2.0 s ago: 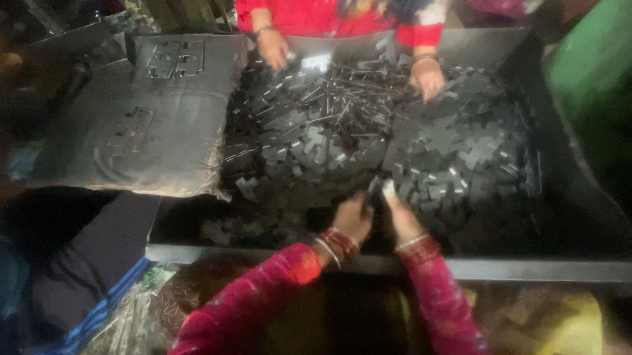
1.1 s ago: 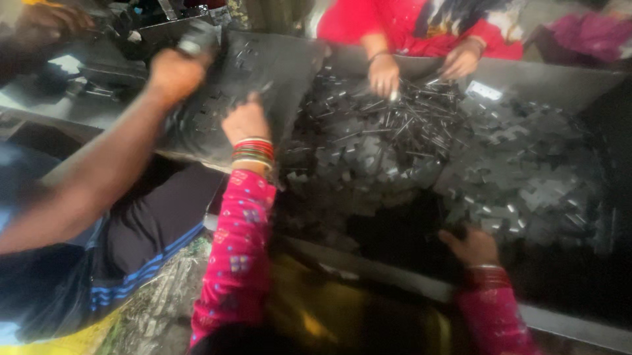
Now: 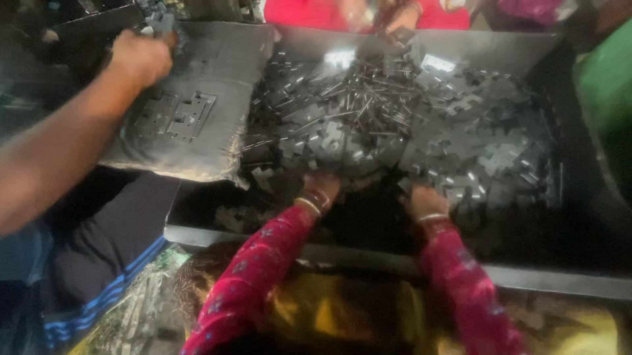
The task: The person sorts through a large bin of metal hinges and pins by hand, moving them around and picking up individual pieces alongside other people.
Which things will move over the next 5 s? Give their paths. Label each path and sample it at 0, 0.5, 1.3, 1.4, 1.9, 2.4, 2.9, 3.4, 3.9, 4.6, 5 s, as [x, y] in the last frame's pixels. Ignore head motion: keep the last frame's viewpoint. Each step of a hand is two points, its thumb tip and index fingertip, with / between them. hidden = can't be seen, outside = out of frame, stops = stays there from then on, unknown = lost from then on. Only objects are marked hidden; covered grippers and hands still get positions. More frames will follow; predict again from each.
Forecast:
steel hinge: hidden hidden [378, 164] [343, 137] [188, 119] stops
steel hinge: hidden hidden hidden hidden hidden hidden hidden [363, 168] [383, 174] [185, 120] [185, 120]
left hand: [330, 188]/[329, 187] [339, 191]/[335, 186] [370, 176]/[376, 166] [336, 160]/[334, 151] [252, 108]/[227, 83] [329, 189]/[329, 188] [329, 208]/[324, 199] [353, 157]/[361, 156] [373, 183]/[375, 173] [247, 109]/[228, 94] [343, 196]/[341, 192]
right hand: [397, 198]/[416, 195] [408, 186]/[421, 186] [404, 206]/[417, 198] [409, 216]/[419, 204] [405, 223]/[414, 208] [461, 198]/[457, 189] [372, 216]/[382, 210] [447, 184]/[431, 180] [408, 204]/[422, 199] [423, 214]/[440, 210] [517, 192]/[493, 185]

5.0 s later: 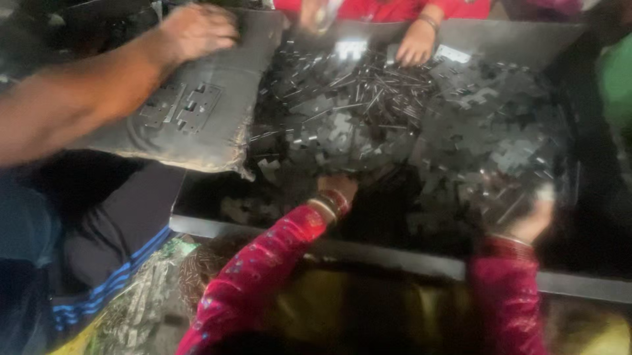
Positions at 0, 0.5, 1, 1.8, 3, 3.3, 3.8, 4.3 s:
steel hinge: hidden hidden [464, 206] [387, 150] hidden hidden [159, 106] hidden
steel hinge: hidden hidden hidden hidden hidden hidden [358, 158] [400, 191]
left hand: [351, 191]/[349, 187] [353, 186]/[347, 185] [353, 188]/[352, 189] [362, 170]/[365, 162] [336, 202]/[334, 194] [343, 183]/[337, 176] [362, 146]/[367, 147] [411, 207]/[403, 200]
right hand: [533, 190]/[507, 183] [405, 206]/[416, 202] [481, 180]/[472, 181] [424, 198]/[439, 200] [534, 199]/[509, 187] [410, 204]/[420, 205] [459, 180]/[461, 177] [418, 192]/[412, 195]

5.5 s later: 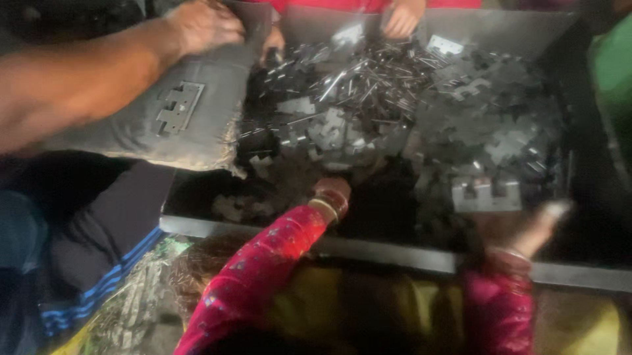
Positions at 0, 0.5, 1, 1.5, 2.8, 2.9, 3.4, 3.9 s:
steel hinge: hidden [373, 172] [382, 177] [375, 147] hidden hidden hidden hidden
steel hinge: hidden hidden hidden hidden hidden hidden [359, 145] [329, 122]
notched steel hinge leaf: [486, 194] [399, 178] [435, 193] [469, 183] hidden hidden hidden hidden
notched steel hinge leaf: hidden hidden hidden hidden [468, 200] [479, 200] [482, 191] [484, 184]
left hand: [341, 203]/[337, 200] [359, 181]/[355, 180] [369, 178]/[372, 174] [370, 148]/[372, 138] [321, 182]/[318, 183] [323, 188]/[319, 186] [346, 141]/[348, 128] [325, 104]/[324, 103]
right hand: [511, 197]/[492, 199] [394, 190]/[407, 194] [423, 177]/[420, 178] [454, 182]/[466, 184] [495, 192]/[468, 183] [532, 197]/[486, 182] [372, 173]/[380, 174] [492, 167]/[485, 162]

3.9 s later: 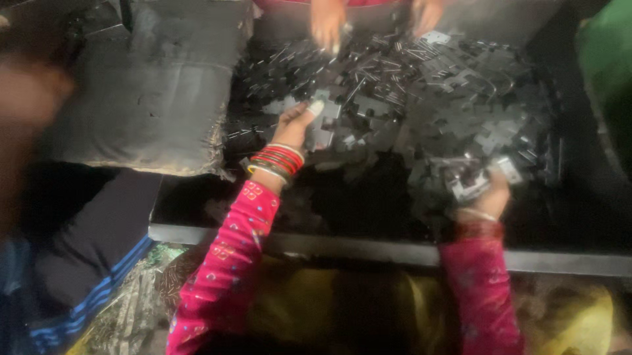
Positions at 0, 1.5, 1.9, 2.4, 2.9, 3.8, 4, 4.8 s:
steel hinge: hidden hidden hidden [340, 133] [398, 187] [175, 107] stops
left hand: [318, 105]/[316, 105] [298, 166]/[294, 165] [307, 169]/[303, 154] [328, 122]/[331, 125] [395, 191]/[397, 176] [272, 109]/[268, 94] [304, 158]/[300, 157] [329, 191]/[323, 189]
right hand: [488, 161]/[481, 156] [499, 194]/[493, 177] [386, 162]/[400, 167] [410, 144]/[412, 147] [415, 169]/[403, 166] [438, 181]/[459, 175] [473, 171]/[464, 166] [372, 196]/[379, 186]

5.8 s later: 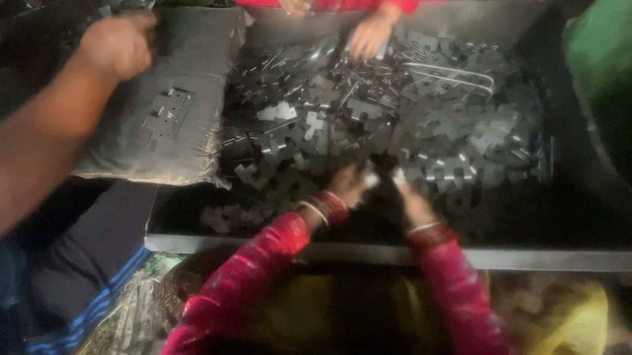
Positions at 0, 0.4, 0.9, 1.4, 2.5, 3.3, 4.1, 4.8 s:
steel hinge: [381, 179] [247, 78] [169, 120] hidden hidden hidden hidden hidden
steel hinge: hidden hidden hidden hidden [333, 148] [138, 125] stops
steel hinge: hidden hidden hidden hidden hidden [285, 119] [313, 102] [327, 111]
left hand: [369, 182]/[367, 174] [240, 102]/[242, 103] [258, 100]/[252, 93] [329, 171]/[330, 166] [327, 143]/[325, 133] [264, 92]/[293, 97] [302, 109]/[310, 89] [315, 120]/[321, 100]
right hand: [395, 178]/[383, 182] [414, 192]/[432, 182] [423, 197]/[432, 185] [492, 164]/[462, 176] [438, 174]/[421, 174] [307, 226]/[308, 220] [315, 215]/[320, 210] [361, 197]/[368, 205]

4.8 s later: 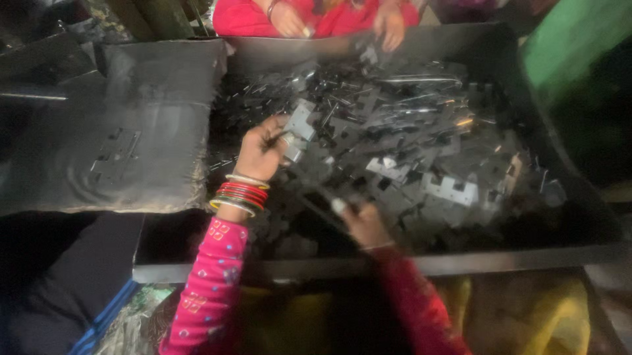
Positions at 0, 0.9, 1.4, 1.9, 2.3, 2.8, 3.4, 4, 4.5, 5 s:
steel hinge: [298, 130] [372, 207] [130, 133] hidden hidden hidden hidden hidden hidden hidden
steel hinge: hidden hidden hidden hidden hidden [321, 163] [329, 166] [325, 154] [283, 127] [134, 148]
left hand: [287, 139]/[292, 120] [374, 220]/[370, 211] [142, 133]/[137, 127] [298, 187]/[296, 189] [289, 190]/[289, 187] [319, 163]/[321, 155] [324, 164]/[324, 156] [322, 154]/[325, 149] [272, 152]/[266, 153] [260, 146]/[256, 136]
right hand: [338, 209]/[345, 217] [386, 186]/[380, 178] [387, 211]/[385, 188] [406, 191]/[406, 181] [361, 230]/[356, 219] [374, 190]/[373, 181] [345, 225]/[343, 221] [412, 169]/[400, 168] [354, 200]/[363, 175] [363, 196]/[369, 177]

